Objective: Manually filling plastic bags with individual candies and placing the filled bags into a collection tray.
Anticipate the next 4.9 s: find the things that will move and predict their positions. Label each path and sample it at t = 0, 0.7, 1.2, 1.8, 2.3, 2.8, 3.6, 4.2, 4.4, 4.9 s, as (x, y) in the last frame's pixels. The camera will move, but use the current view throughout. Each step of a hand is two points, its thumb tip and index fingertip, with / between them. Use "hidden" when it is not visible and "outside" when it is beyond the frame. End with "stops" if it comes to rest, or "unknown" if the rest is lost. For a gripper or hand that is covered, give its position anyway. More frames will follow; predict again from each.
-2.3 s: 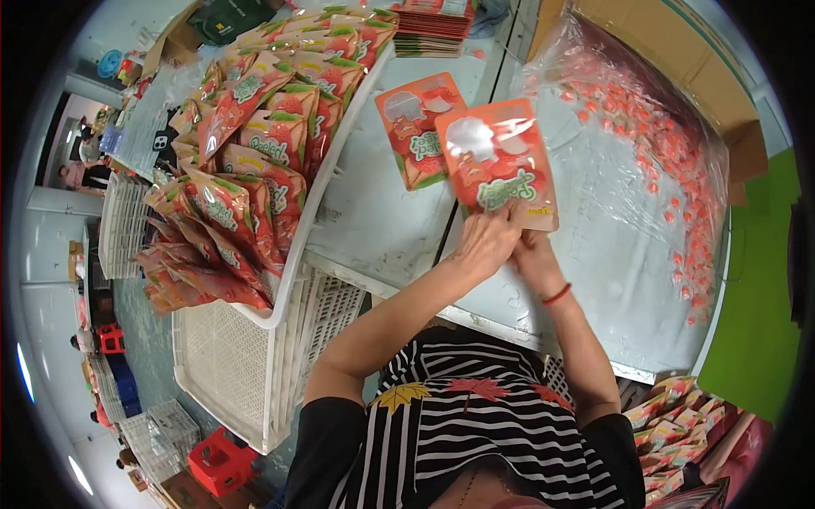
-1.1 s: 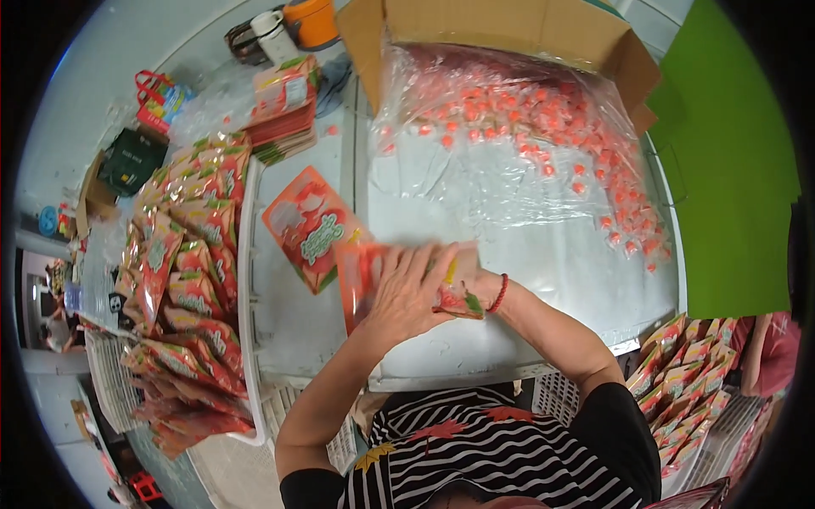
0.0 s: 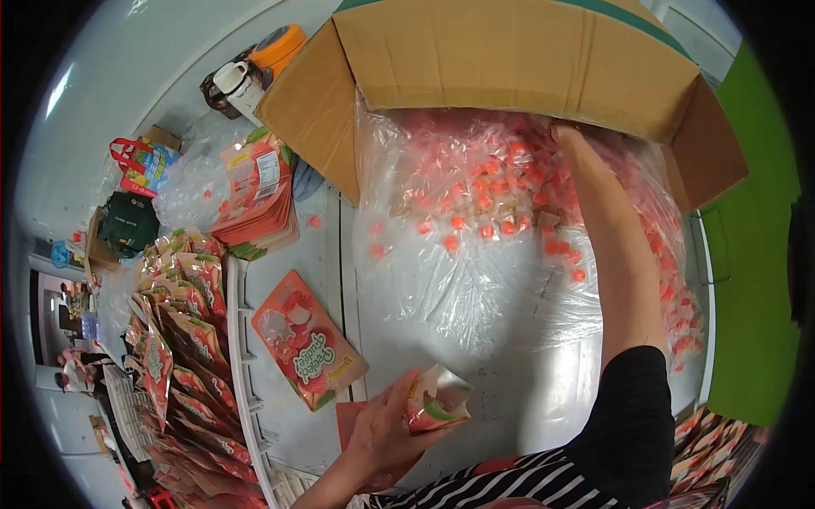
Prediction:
orange printed candy pouch: (407, 422) (393, 447) (418, 397) (407, 363) (397, 238) (359, 249) (332, 467) (331, 475) (305, 472) (281, 473)
large clear plastic liner bag: (503, 210) (463, 290) (610, 281) (541, 190) (545, 184) (527, 211) stops
bunch of wrapped red candies: hidden hidden hidden hidden hidden hidden (437, 346) (412, 367) (407, 411) (399, 421)
left hand: (439, 429)/(410, 368) (461, 407)/(455, 360) (453, 392)/(425, 337) (433, 366)/(425, 308) (407, 215)/(397, 184) (352, 200)/(371, 206) (350, 479)/(324, 446) (349, 486)/(322, 455) (327, 480)/(300, 458) (293, 473)/(260, 460)
right hand: (509, 99)/(518, 90) (473, 393)/(474, 394) (748, 271)/(728, 246) (558, 151)/(572, 101) (549, 158)/(545, 138) (486, 281)/(485, 239) (498, 358)/(499, 324) (410, 391)/(400, 363) (445, 400)/(433, 369) (410, 417)/(413, 378)

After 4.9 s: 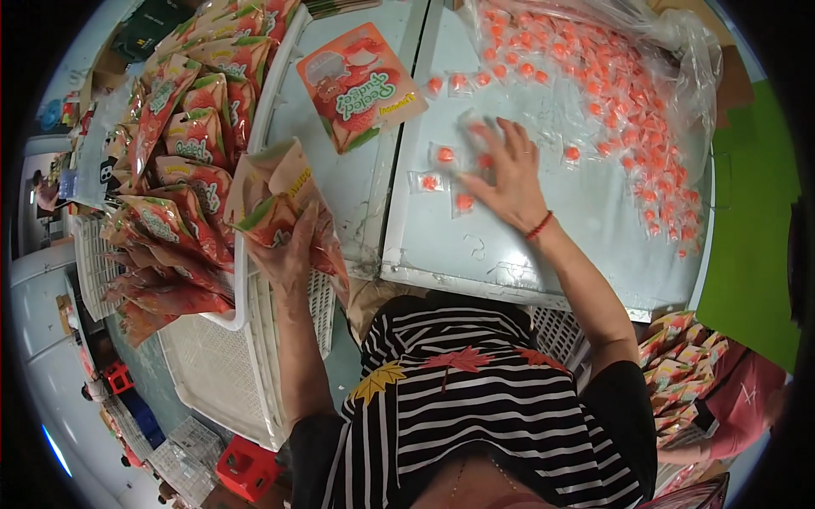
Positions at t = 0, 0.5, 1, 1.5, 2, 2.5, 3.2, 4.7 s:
orange printed candy pouch: (288, 214) (285, 214) (296, 204) (296, 211) (310, 198) (323, 196) (327, 199) (331, 191)
bunch of wrapped red candies: (458, 168) (448, 192) (455, 205) stops
bunch of wrapped red candies: (465, 81) (465, 81) (459, 86) (461, 98) (439, 135) (447, 146) stops
bunch of wrapped red candies: hidden hidden hidden hidden hidden hidden (598, 116) (571, 142)
left hand: (306, 210)/(266, 195) (313, 215)/(274, 197) (323, 211)/(283, 196) (325, 218)/(285, 198) (343, 212)/(314, 193) (356, 210)/(319, 182) (351, 206)/(319, 195) (355, 205)/(309, 173)
right hand: (466, 172)/(484, 129) (447, 163)/(452, 130) (499, 82)/(494, 66) (492, 71)/(481, 63) (434, 151)/(424, 131) (510, 121)/(515, 101) (588, 115)/(605, 101) (601, 170)/(613, 154)

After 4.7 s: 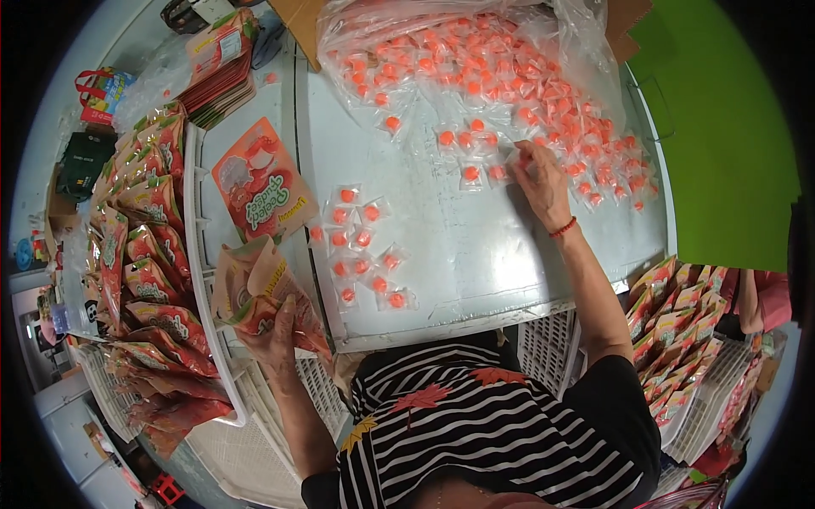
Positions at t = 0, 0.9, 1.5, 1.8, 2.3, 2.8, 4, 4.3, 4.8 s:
orange printed candy pouch: (265, 295) (291, 267) (286, 263) (272, 269) (301, 275) (306, 265) (261, 286) (288, 275) (295, 267)
bunch of wrapped red candies: (365, 274) (365, 274) (365, 274) (365, 274) (365, 274) (365, 274) (375, 256) (374, 218) (334, 224)
bunch of wrapped red candies: (476, 150) (425, 161) (422, 212) (411, 208) (420, 216) (354, 214) hidden hidden hidden
left hand: (286, 302)/(244, 284) (326, 288)/(250, 250) (312, 276)/(245, 244) (303, 278)/(237, 248) (350, 277)/(291, 234) (358, 264)/(295, 222) (296, 281)/(215, 277) (328, 277)/(268, 248) (342, 262)/(284, 230)
right hand: (517, 164)/(523, 143) (409, 205)/(409, 171) (408, 108)/(406, 90) (398, 242)/(383, 194) (396, 220)/(403, 213) (335, 192)/(335, 200) (360, 272)/(347, 245) (357, 211)/(362, 209) (321, 196)/(329, 198)

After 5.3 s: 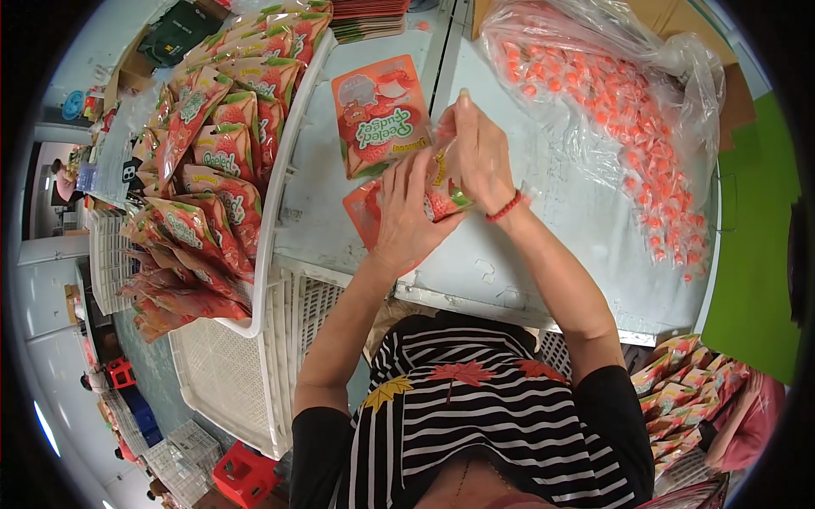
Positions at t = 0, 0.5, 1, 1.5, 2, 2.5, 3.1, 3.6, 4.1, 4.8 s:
orange printed candy pouch: (407, 197) (362, 193) (350, 200) (398, 187) (424, 173) (423, 173) (387, 148) (448, 220) (435, 211) (435, 226)
bunch of wrapped red candies: (459, 169) (459, 169) (443, 160) (493, 180) (511, 136) hidden hidden hidden hidden hidden
left hand: (458, 212)/(430, 148) (399, 211)/(323, 169) (385, 214)/(306, 178) (434, 202)/(380, 148) (463, 192)/(428, 135) (452, 180)/(428, 137) (410, 176)/(340, 145) (421, 200)/(441, 183) (396, 175)/(418, 172) (399, 182)/(409, 170)
right hand: (475, 99)/(453, 130) (478, 191)/(507, 155) (433, 179)/(444, 152) (480, 169)/(489, 170) (490, 106)/(487, 112) (417, 177)/(426, 146) (385, 224)/(368, 190) (484, 235)/(488, 208) (487, 221)/(504, 197) (447, 210)/(471, 189)

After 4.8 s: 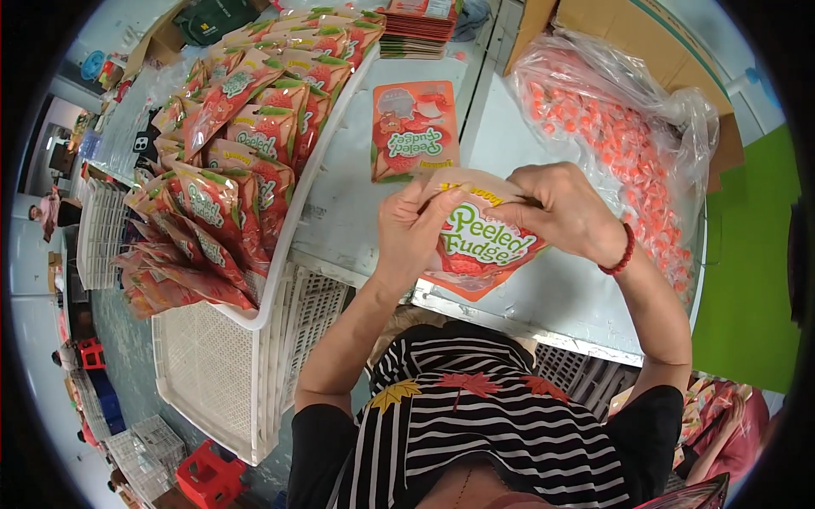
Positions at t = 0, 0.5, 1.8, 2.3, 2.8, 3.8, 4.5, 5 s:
orange printed candy pouch: (481, 234) (448, 232) (436, 48) outside outside (310, 52) hidden hidden
orange printed candy pouch: (414, 131) (414, 131) (414, 131) (414, 131) (414, 131) (414, 131) (412, 129) (454, 153)
left hand: (455, 191)/(463, 181) (427, 189)/(435, 183) (305, 61)/(300, 41) (336, 62)/(323, 65) (295, 77)/(284, 87) (301, 70)/(297, 68) (415, 180)/(419, 169) (474, 201)/(468, 200)
right hand: (496, 220)/(514, 206) (493, 224)/(512, 210) (479, 44)/(478, 47) outside outside (323, 51)/(325, 34) (512, 183)/(507, 181) (492, 195)/(487, 199)

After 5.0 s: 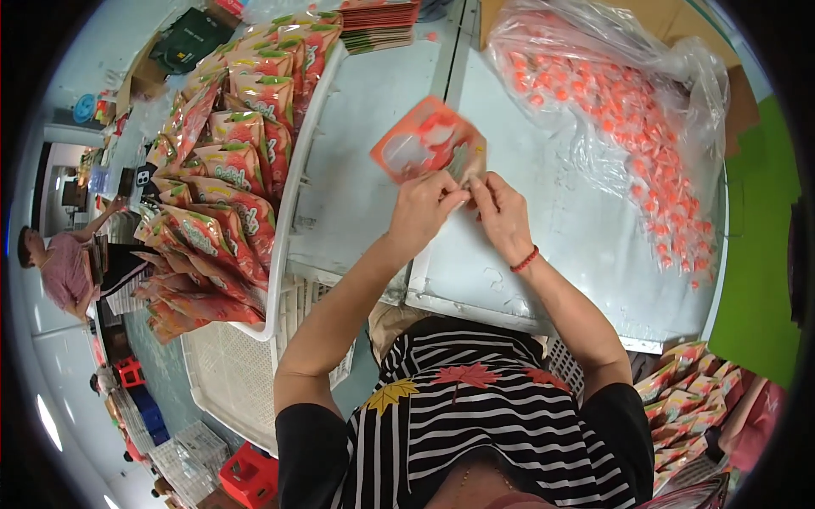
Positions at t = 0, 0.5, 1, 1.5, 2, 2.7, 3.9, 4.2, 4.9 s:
orange printed candy pouch: (430, 143) (443, 159) (506, 188) (480, 220) (430, 209) (388, 219) (376, 218) (378, 211) (364, 211)
bunch of wrapped red candies: hidden hidden hidden hidden (653, 171) (548, 193) (548, 193) (552, 193) (475, 208)
left hand: (455, 192)/(449, 191) (483, 200)/(491, 181) (545, 249)/(553, 230) (509, 271)/(532, 208) (442, 227)/(443, 170) (406, 226)/(370, 177) (388, 224)/(353, 179) (392, 219)/(356, 172) (380, 220)/(340, 173)
right hand: (474, 183)/(472, 186) (486, 213)/(489, 198) (529, 196)/(511, 187) (486, 217)/(471, 201) (623, 168)/(636, 154) (642, 172)/(646, 165) (611, 214)/(619, 197) (553, 195)/(567, 163) (542, 127)/(558, 104)

